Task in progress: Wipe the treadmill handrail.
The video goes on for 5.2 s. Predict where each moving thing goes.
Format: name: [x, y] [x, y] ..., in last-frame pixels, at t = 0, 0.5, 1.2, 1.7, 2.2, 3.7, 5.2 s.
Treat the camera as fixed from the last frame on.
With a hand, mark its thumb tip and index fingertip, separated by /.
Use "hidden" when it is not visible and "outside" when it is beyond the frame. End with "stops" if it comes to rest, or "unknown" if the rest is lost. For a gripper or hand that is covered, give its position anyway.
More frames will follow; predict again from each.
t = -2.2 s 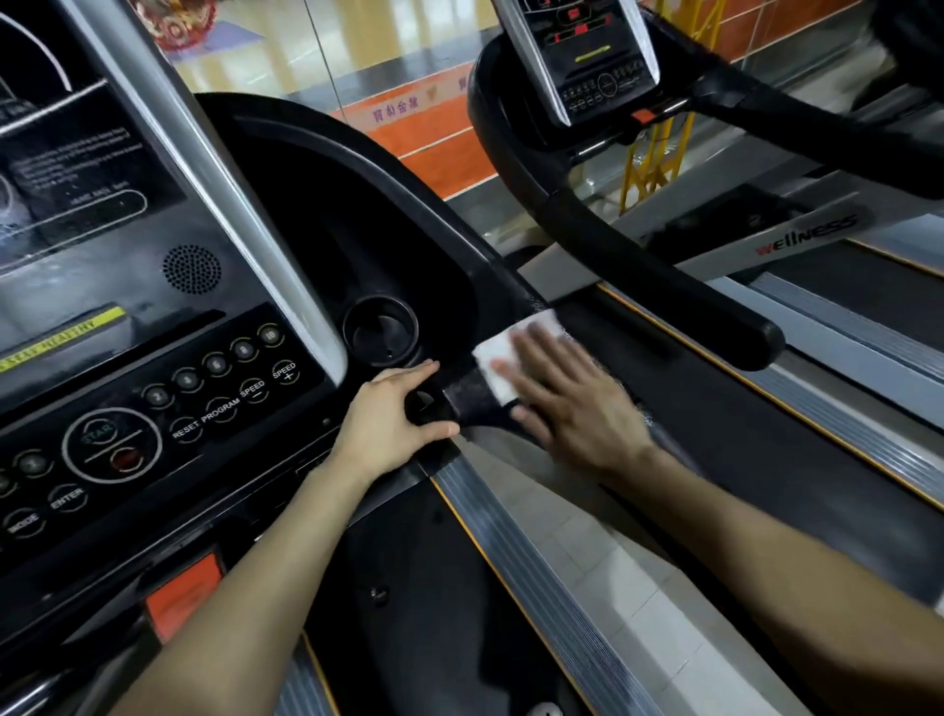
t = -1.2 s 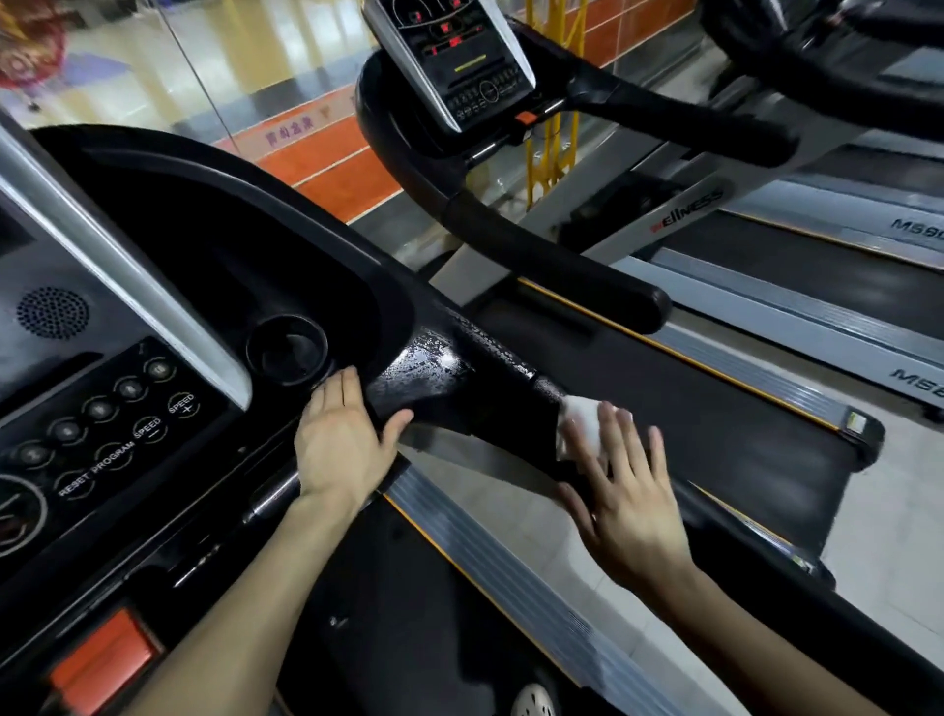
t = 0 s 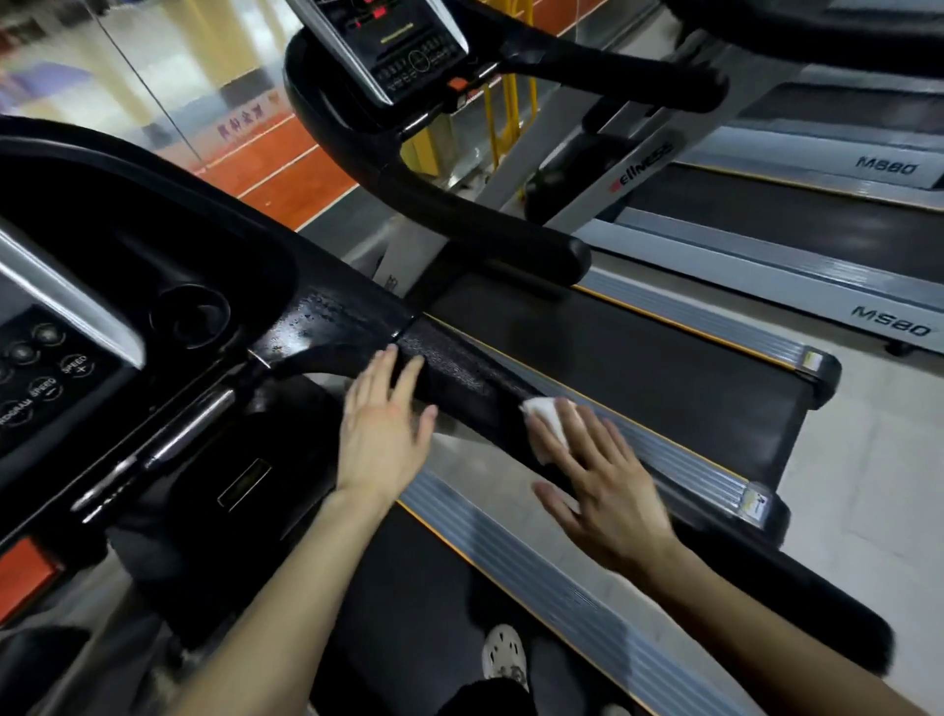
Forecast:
white cleaning wipe: [544, 424] [493, 377] [520, 393] [645, 474] [793, 574] [652, 491] [753, 540]
left hand: [430, 404]/[414, 355] [453, 431]/[466, 365] [498, 425]/[462, 372] [498, 426]/[465, 371] [590, 452]/[583, 416] [587, 459]/[591, 430] [581, 445]/[604, 436]
right hand: [543, 479]/[546, 414] [483, 428]/[493, 370] [506, 442]/[520, 381] [623, 531]/[646, 458] [765, 645]/[801, 550] [591, 490]/[657, 471] [720, 538]/[727, 548]

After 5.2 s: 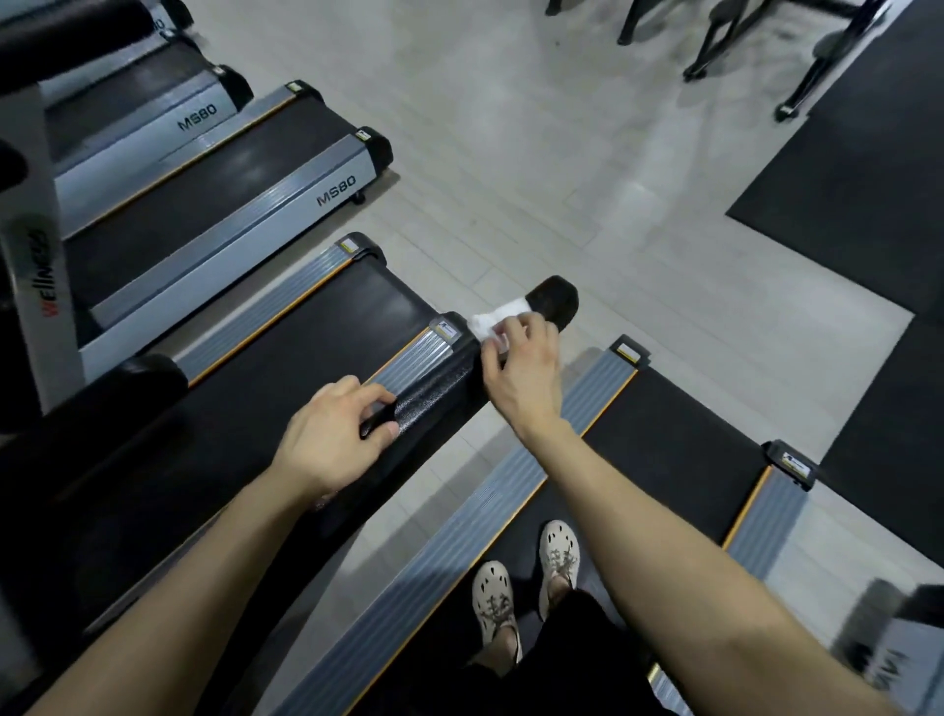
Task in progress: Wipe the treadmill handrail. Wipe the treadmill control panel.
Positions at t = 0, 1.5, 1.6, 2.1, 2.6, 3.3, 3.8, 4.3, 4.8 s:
white cleaning wipe: [500, 320] [328, 488] [324, 487] [347, 466] [323, 484] outside outside hidden hidden
left hand: [397, 422]/[393, 400] [293, 488]/[291, 486] [286, 493]/[289, 482] [238, 585]/[201, 531] outside/[149, 692] outside unknown
right hand: [496, 341]/[502, 340] [342, 514]/[336, 498] [347, 513]/[336, 496] [368, 476]/[359, 465] [348, 497]/[339, 482] outside outside unknown

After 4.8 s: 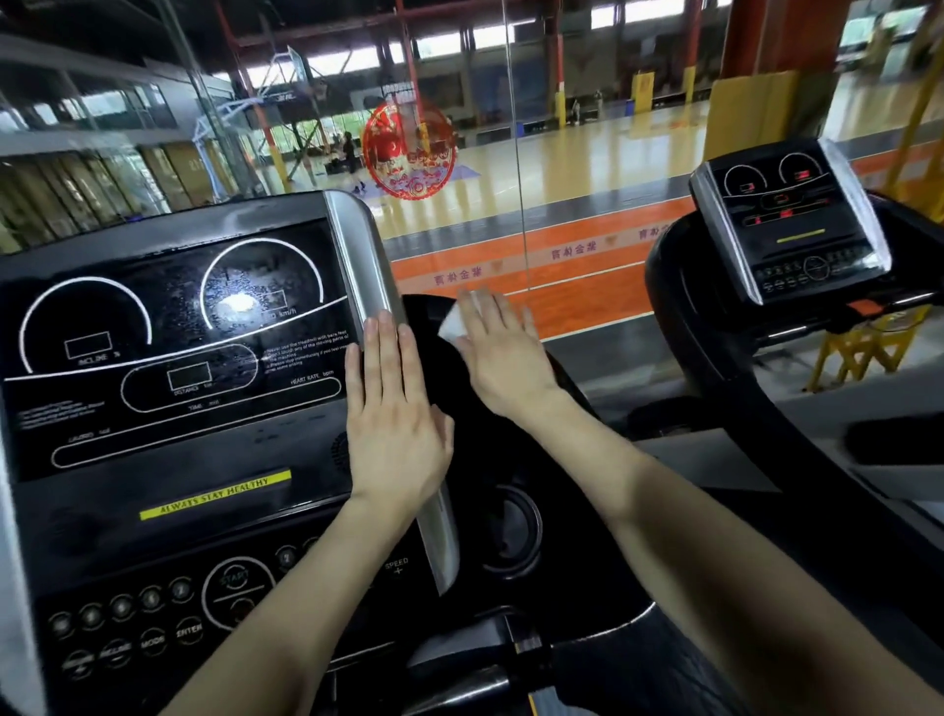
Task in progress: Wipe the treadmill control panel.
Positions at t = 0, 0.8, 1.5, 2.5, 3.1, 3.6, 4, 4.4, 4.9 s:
white cleaning wipe: [454, 323] [459, 322] [518, 364] [449, 327] [374, 351] [299, 371] [291, 353] [269, 408] [241, 379]
left hand: [432, 407]/[395, 327] [428, 407]/[391, 329] [431, 407]/[392, 332] [434, 412]/[397, 340] [330, 397]/[351, 368] [259, 375]/[297, 383] [273, 362]/[271, 357] [245, 433]/[188, 317] [245, 427]/[181, 311]
right hand: [466, 335]/[478, 291] [482, 357]/[465, 295] [532, 389]/[540, 337] [484, 362]/[449, 300] [382, 330]/[374, 339] [318, 387]/[279, 349] [291, 341]/[287, 328] [300, 419]/[272, 408] [277, 390]/[238, 377]

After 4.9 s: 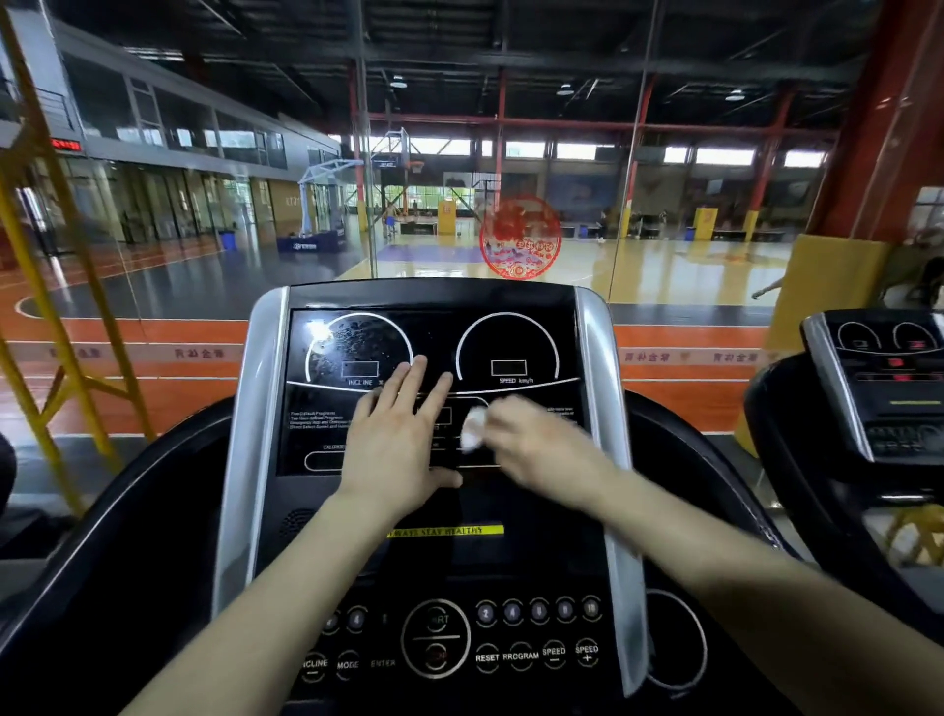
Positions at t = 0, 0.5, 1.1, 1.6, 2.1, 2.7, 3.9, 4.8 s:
white cleaning wipe: [474, 428] [489, 326] [483, 288] [406, 284] [330, 299] [323, 305] [485, 492] [513, 518]
left hand: [472, 473]/[451, 360] [373, 497]/[348, 388] [378, 491]/[341, 368] [374, 489]/[337, 378] [359, 485]/[324, 398] [333, 474]/[298, 422] [261, 478]/[248, 417] [260, 529]/[246, 468]
right hand: [502, 446]/[473, 426] [513, 337]/[487, 322] [491, 300]/[490, 294] [415, 292]/[418, 280] [342, 309]/[339, 297] [332, 307]/[323, 298] [492, 500]/[481, 472] [518, 531]/[504, 508]

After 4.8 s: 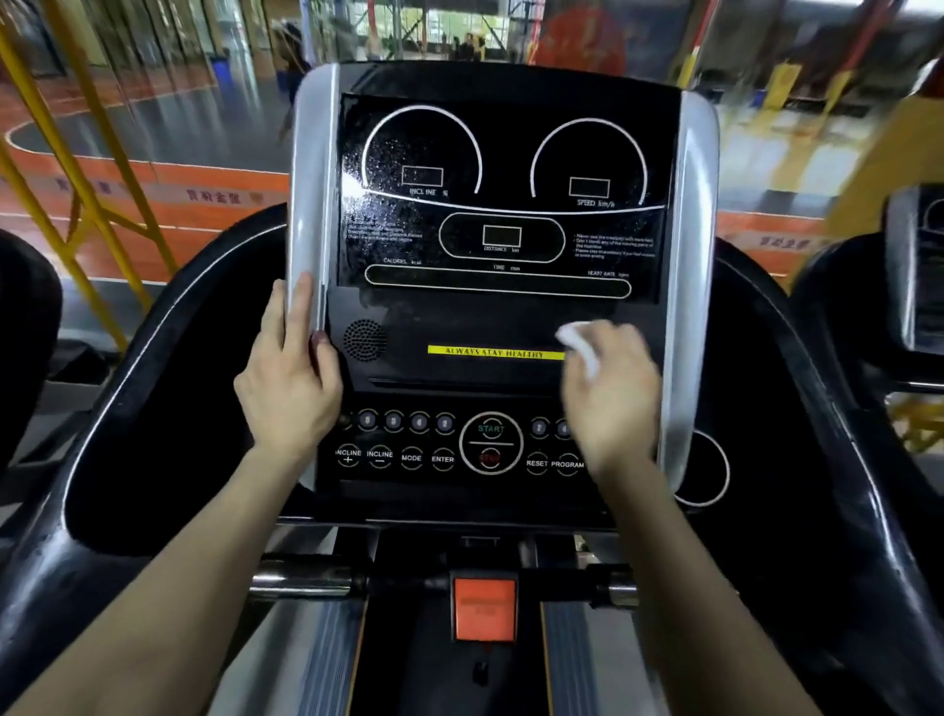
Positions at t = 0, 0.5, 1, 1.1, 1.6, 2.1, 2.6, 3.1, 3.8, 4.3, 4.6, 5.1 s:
white cleaning wipe: [578, 344] [642, 249] [643, 219] [643, 224] [681, 117] [688, 120] [701, 171] [682, 349] [669, 368] [682, 384] [486, 364] [358, 354]
left hand: [324, 336]/[307, 273] [492, 320]/[486, 290] [549, 315]/[537, 269] [548, 318]/[535, 272] [576, 308]/[574, 184] [569, 313]/[568, 186] [567, 307]/[572, 242] [568, 394]/[559, 386] [563, 423]/[556, 380] [552, 467]/[543, 382] [464, 496]/[451, 392] [357, 498]/[309, 394]
right hand: [582, 356]/[570, 334] [657, 272]/[640, 247] [674, 255]/[658, 222] [665, 269]/[652, 232] [708, 158]/[686, 127] [724, 148]/[689, 126] [688, 186]/[685, 162] [673, 368]/[668, 349] [678, 382]/[669, 371] [687, 402]/[683, 372] [515, 389]/[485, 364] [365, 367]/[353, 361]

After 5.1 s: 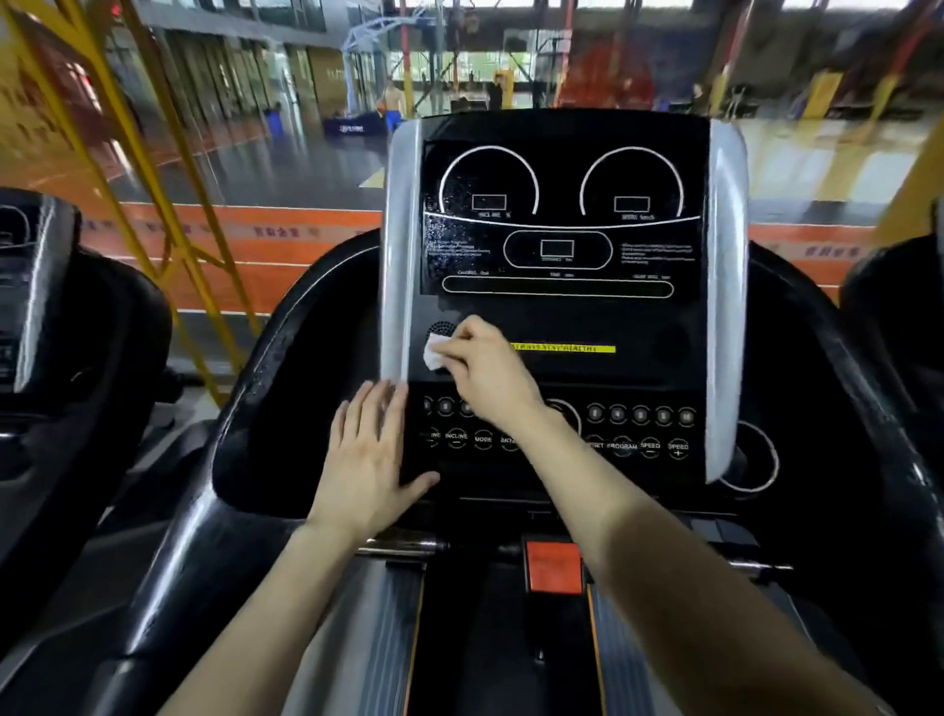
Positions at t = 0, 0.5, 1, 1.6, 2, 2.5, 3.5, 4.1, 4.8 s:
white cleaning wipe: [437, 351] [405, 381] [396, 231] [392, 146] [404, 109] [401, 134] [480, 408] [390, 371] [515, 458]
left hand: [436, 475]/[396, 386] [377, 485]/[356, 446] [348, 403]/[342, 375] [383, 358]/[378, 327] [385, 360]/[376, 334] [382, 360]/[373, 347] [386, 400]/[379, 343] [362, 388]/[379, 344] [385, 410]/[378, 341]
right hand: [443, 362]/[433, 357] [424, 384]/[405, 384] [402, 242]/[385, 217] [393, 159]/[385, 144] [411, 110]/[403, 104] [424, 140]/[407, 132] [480, 409]/[486, 391] [396, 397]/[386, 365] [518, 463]/[521, 448]

